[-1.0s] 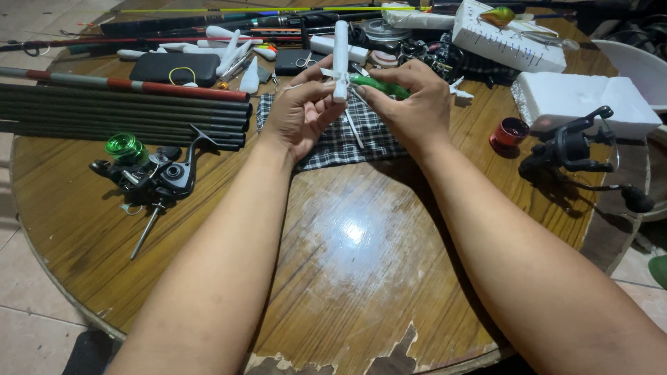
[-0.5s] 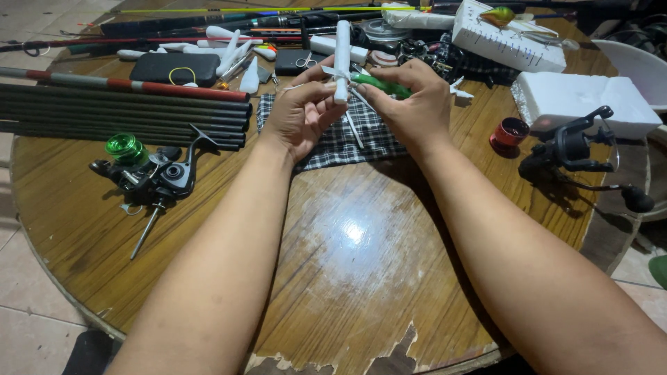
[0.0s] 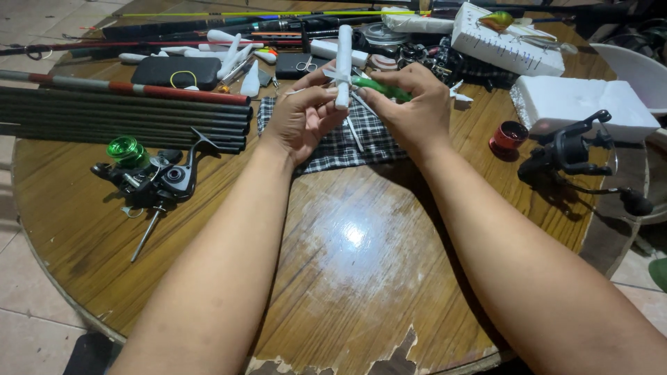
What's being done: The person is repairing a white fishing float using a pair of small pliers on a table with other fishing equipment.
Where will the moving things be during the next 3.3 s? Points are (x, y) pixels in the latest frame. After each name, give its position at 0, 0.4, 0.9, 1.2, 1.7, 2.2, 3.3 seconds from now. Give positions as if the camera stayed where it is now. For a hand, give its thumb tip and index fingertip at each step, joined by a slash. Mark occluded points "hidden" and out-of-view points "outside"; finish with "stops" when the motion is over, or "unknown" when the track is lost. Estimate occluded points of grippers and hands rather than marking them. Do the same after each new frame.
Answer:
right hand: (361, 89)/(371, 72) (368, 88)/(377, 73) (369, 83)/(377, 69) (366, 85)/(374, 71) (366, 84)/(376, 70) (368, 83)/(377, 70) (372, 78)/(381, 66)

